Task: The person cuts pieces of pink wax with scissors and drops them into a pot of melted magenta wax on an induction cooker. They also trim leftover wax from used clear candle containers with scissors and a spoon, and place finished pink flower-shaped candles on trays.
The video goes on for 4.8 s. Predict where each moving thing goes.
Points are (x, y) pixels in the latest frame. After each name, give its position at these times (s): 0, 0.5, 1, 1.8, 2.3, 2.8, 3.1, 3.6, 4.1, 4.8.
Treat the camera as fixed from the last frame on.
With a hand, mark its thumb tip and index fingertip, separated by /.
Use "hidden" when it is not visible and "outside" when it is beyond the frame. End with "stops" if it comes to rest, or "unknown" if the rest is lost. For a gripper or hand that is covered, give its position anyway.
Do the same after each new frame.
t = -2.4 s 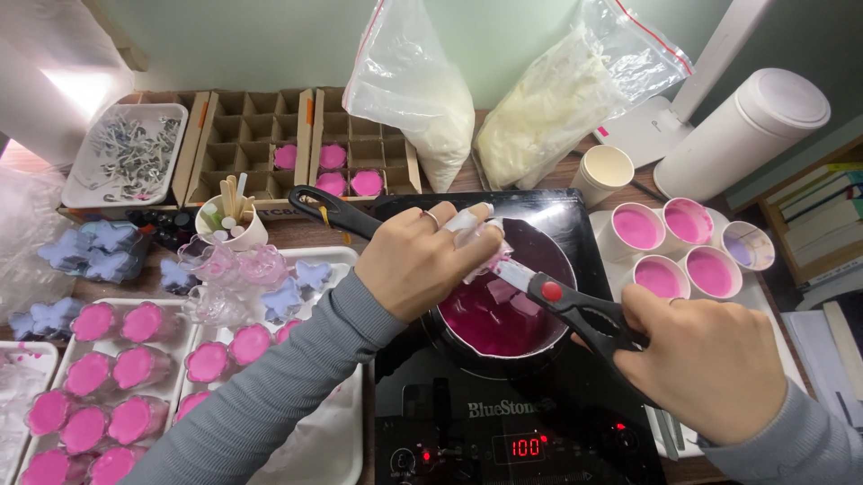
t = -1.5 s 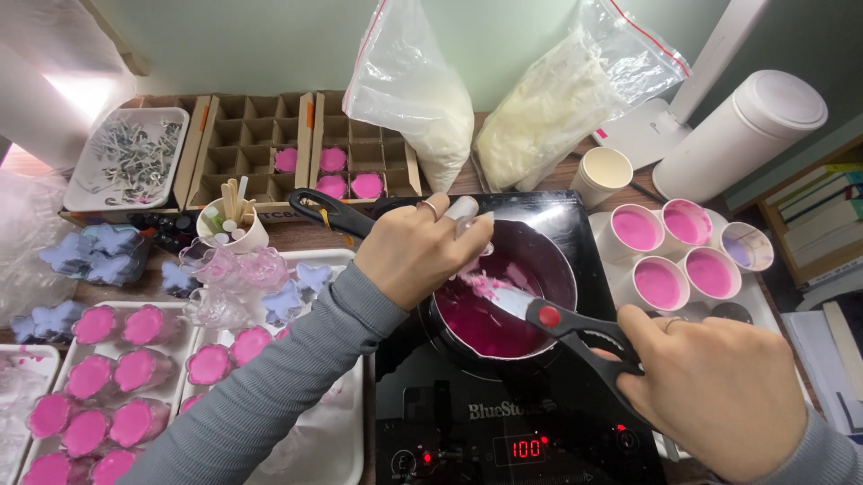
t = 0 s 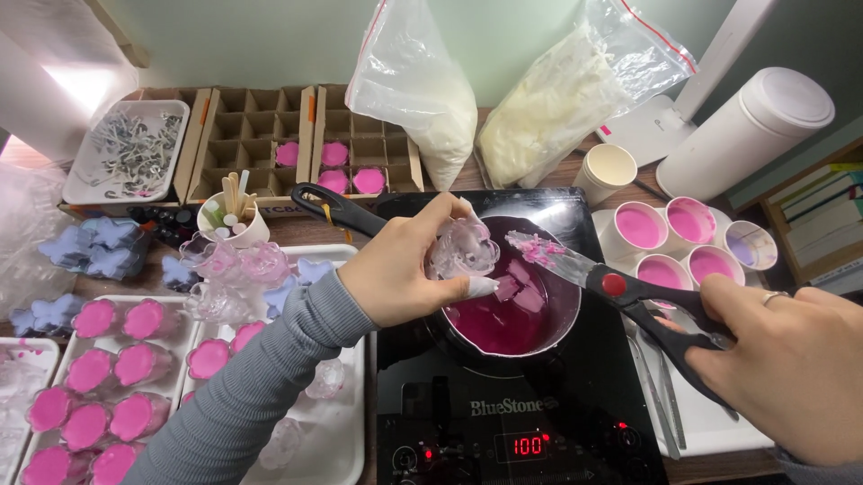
black-handled scissors with red pivot: (620, 287) (611, 299) (598, 316) (595, 301) (591, 307) (591, 304) (589, 311) (583, 321) (596, 310) (561, 298)
clear flower-shaped candle container: (462, 252) (466, 264) (468, 264) (474, 270) (472, 267) (471, 265) (478, 266) (478, 263) (456, 249) (484, 256)
left hand: (474, 283)/(471, 221) (480, 297)/(471, 237) (463, 294)/(475, 236) (454, 281)/(483, 248) (469, 294)/(481, 236) (467, 284)/(478, 239) (463, 270)/(482, 244) (468, 263)/(482, 256) (458, 272)/(450, 215) (476, 267)/(491, 250)
right hand: (684, 349)/(725, 338) (665, 350)/(718, 335) (656, 356)/(698, 328) (656, 350)/(690, 326) (646, 347)/(687, 327) (645, 348)/(683, 326) (652, 357)/(686, 345) (640, 366)/(688, 354) (655, 351)/(688, 327) (615, 343)/(656, 329)

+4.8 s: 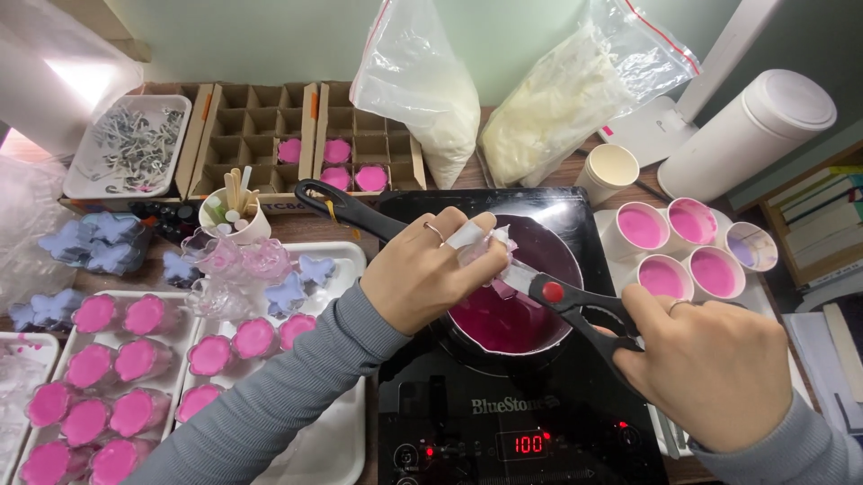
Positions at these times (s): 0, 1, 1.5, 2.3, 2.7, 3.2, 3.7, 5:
black-handled scissors with red pivot: (562, 296) (589, 315) (609, 292) (569, 293) (594, 300) (587, 294) (581, 306) (560, 348)
clear flower-shaped candle container: (487, 253) (466, 233) (457, 241) (479, 266) (479, 252) (431, 248) (473, 262) (449, 282)
left hand: (478, 264)/(494, 248) (456, 254)/(462, 202) (463, 277)/(455, 217) (472, 275)/(478, 247) (460, 233)/(465, 220) (469, 281)/(409, 225) (497, 296)/(466, 234) (466, 314)/(437, 255)
right hand: (616, 342)/(657, 328) (649, 358)/(686, 346) (679, 354)/(713, 335) (623, 332)/(676, 326) (646, 347)/(709, 338) (628, 342)/(681, 333) (596, 381)/(615, 369) (586, 383)/(561, 431)

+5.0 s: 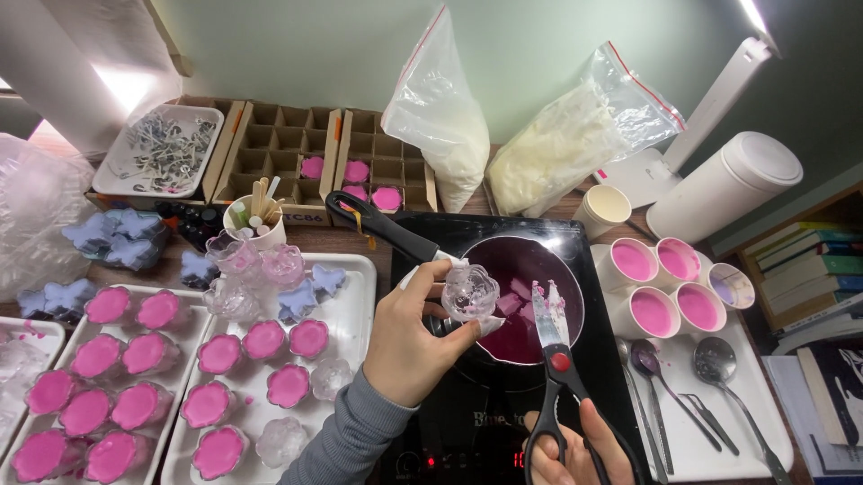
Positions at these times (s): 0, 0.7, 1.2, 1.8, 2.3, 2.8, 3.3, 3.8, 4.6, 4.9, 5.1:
black-handled scissors with red pivot: (561, 368) (543, 367) (540, 369) (573, 372) (573, 373) (562, 342) (562, 338) (567, 345) (568, 347) (567, 347) (585, 348)
clear flower-shaped candle container: (469, 292) (466, 299) (465, 300) (477, 297) (494, 278) (523, 284) (526, 278) (513, 271) (502, 266) stops
left hand: (484, 322)/(460, 267) (485, 330)/(458, 272) (484, 330)/(456, 275) (487, 323)/(478, 266) (478, 288)/(507, 260) (521, 289)/(533, 274) (520, 284)/(535, 268) (507, 278)/(524, 261) (498, 267)/(517, 249) (493, 266)/(512, 249) (489, 266)/(508, 248)
right hand: (585, 403)/(560, 447) (572, 399)/(543, 446) (572, 403)/(543, 449) (571, 421)/(575, 437) (569, 426)/(615, 439) (561, 384)/(627, 393) (561, 382)/(627, 393) (569, 383)/(633, 390) (573, 391)/(635, 393) (575, 391)/(637, 397) (593, 400)/(658, 412)

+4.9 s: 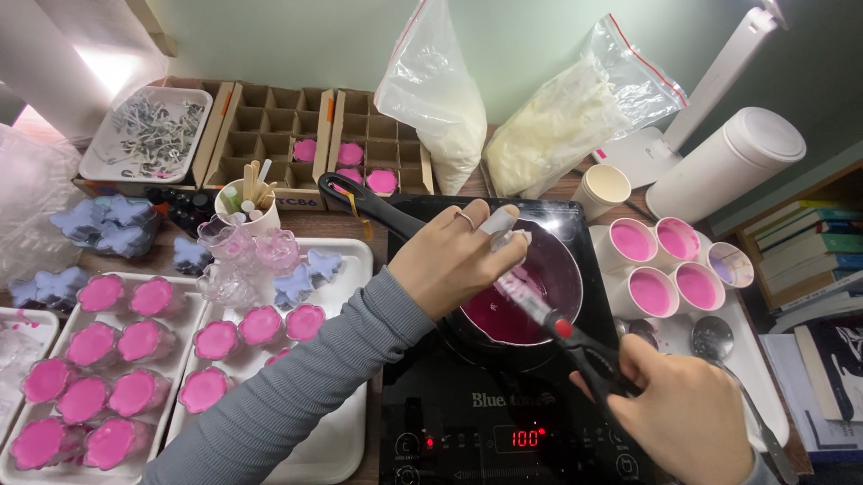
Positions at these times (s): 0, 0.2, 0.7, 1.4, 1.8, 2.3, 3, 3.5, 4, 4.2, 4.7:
black-handled scissors with red pivot: (568, 333) (585, 334) (587, 341) (588, 330) (562, 312) (574, 322) (577, 331) (594, 317) (574, 330) (584, 323) (567, 332)
clear flower-shaped candle container: (502, 251) (497, 249) (498, 250) (500, 251) (506, 254) (504, 257) (510, 260) (510, 256) (513, 260) (506, 261) (511, 266)
left hand: (493, 251)/(513, 234) (490, 252)/(509, 233) (488, 250)/(507, 231) (492, 251)/(511, 229) (501, 259)/(528, 234) (499, 265)/(529, 245) (504, 264)/(532, 246) (503, 259)/(532, 240) (504, 259)/(529, 240) (505, 265)/(528, 248) (501, 267)/(534, 247)
right hand: (575, 376)/(637, 381) (593, 384)/(658, 396) (601, 390)/(667, 399) (594, 379)/(661, 391) (559, 356)/(628, 365) (579, 369)/(641, 370) (587, 373)/(649, 380) (596, 369)/(663, 380) (587, 376)/(653, 384) (590, 376)/(657, 382) (576, 375)/(638, 375)

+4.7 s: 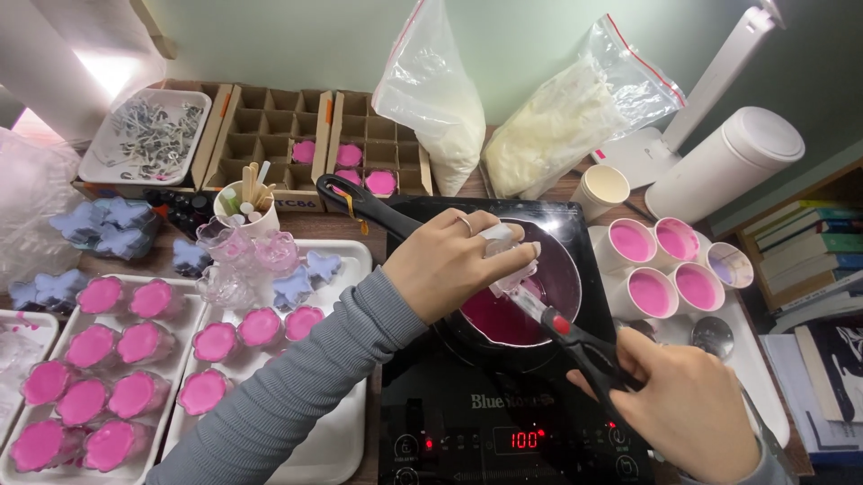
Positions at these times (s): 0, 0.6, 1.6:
black-handled scissors with red pivot: (566, 330) (619, 341) (428, 398)
clear flower-shaped candle container: (508, 264) (479, 247) (318, 360)
left hand: (499, 266)/(532, 244) (479, 270)/(476, 208) (338, 388)/(299, 338)
right hand: (575, 373)/(637, 372) (595, 385)/(633, 390) (449, 468)/(464, 438)

